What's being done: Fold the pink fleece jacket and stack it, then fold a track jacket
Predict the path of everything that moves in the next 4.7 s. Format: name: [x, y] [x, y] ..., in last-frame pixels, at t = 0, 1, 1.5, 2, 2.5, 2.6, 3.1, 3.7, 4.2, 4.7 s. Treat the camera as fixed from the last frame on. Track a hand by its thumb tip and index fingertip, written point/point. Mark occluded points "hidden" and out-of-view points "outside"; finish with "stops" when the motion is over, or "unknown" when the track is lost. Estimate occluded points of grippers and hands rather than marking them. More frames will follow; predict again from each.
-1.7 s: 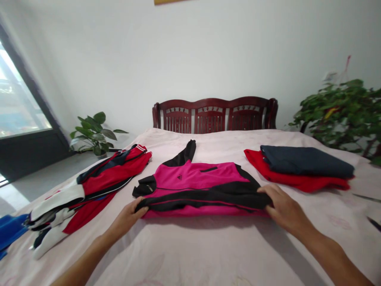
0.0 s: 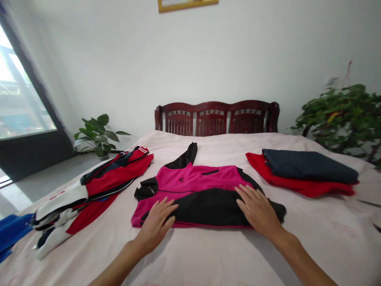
right hand: [240, 200]/[237, 188] [260, 205]/[258, 196] stops

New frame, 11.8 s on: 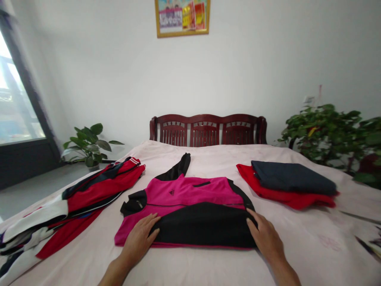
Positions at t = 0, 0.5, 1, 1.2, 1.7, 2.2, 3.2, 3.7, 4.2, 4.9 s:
pink and black fleece jacket: [193, 210] [193, 210] [193, 210] [193, 210] [193, 207] [194, 224] [193, 220] stops
left hand: [158, 227]/[161, 217] [158, 227]/[162, 217] [157, 226]/[161, 215] [144, 239]/[153, 224] [132, 234]/[145, 223] [112, 265]/[126, 246] [181, 176]/[182, 181] [169, 179]/[168, 177] unknown
right hand: [250, 217]/[248, 209] [250, 217]/[248, 209] [250, 217]/[247, 209] [252, 217]/[250, 208] [264, 237]/[243, 222] [281, 271]/[250, 252] [221, 195]/[220, 187] [224, 187]/[222, 186] [230, 184]/[227, 184] [229, 194]/[223, 196]

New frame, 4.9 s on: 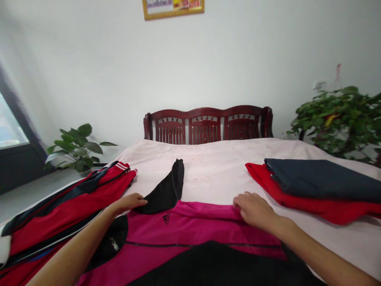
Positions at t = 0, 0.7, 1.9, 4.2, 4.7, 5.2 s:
pink and black fleece jacket: [199, 246] [199, 248] [194, 256] [201, 261] [201, 257] [201, 265]
right hand: [243, 210]/[235, 211] [202, 233]/[189, 223] [193, 199]/[191, 193] unknown

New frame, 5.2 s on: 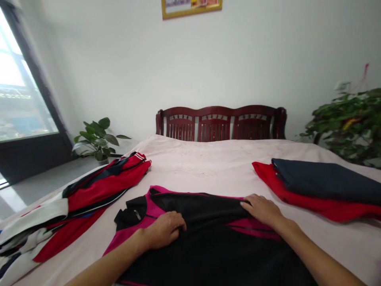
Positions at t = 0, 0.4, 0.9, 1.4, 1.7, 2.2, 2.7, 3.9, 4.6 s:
left hand: [175, 230]/[186, 232] [185, 229]/[185, 226] [181, 214]/[183, 204] [181, 210]/[178, 196] [188, 217]/[190, 204] [183, 221]/[188, 205] [172, 205]/[172, 196] [207, 246]/[212, 231] [157, 189]/[154, 192]
right hand: [242, 200]/[243, 201] [243, 200]/[244, 203] [234, 198]/[234, 201] [207, 223]/[214, 222] [212, 238]/[208, 230] [219, 226]/[213, 216] [251, 202]/[253, 205] [261, 200]/[262, 202] [235, 215]/[235, 202]

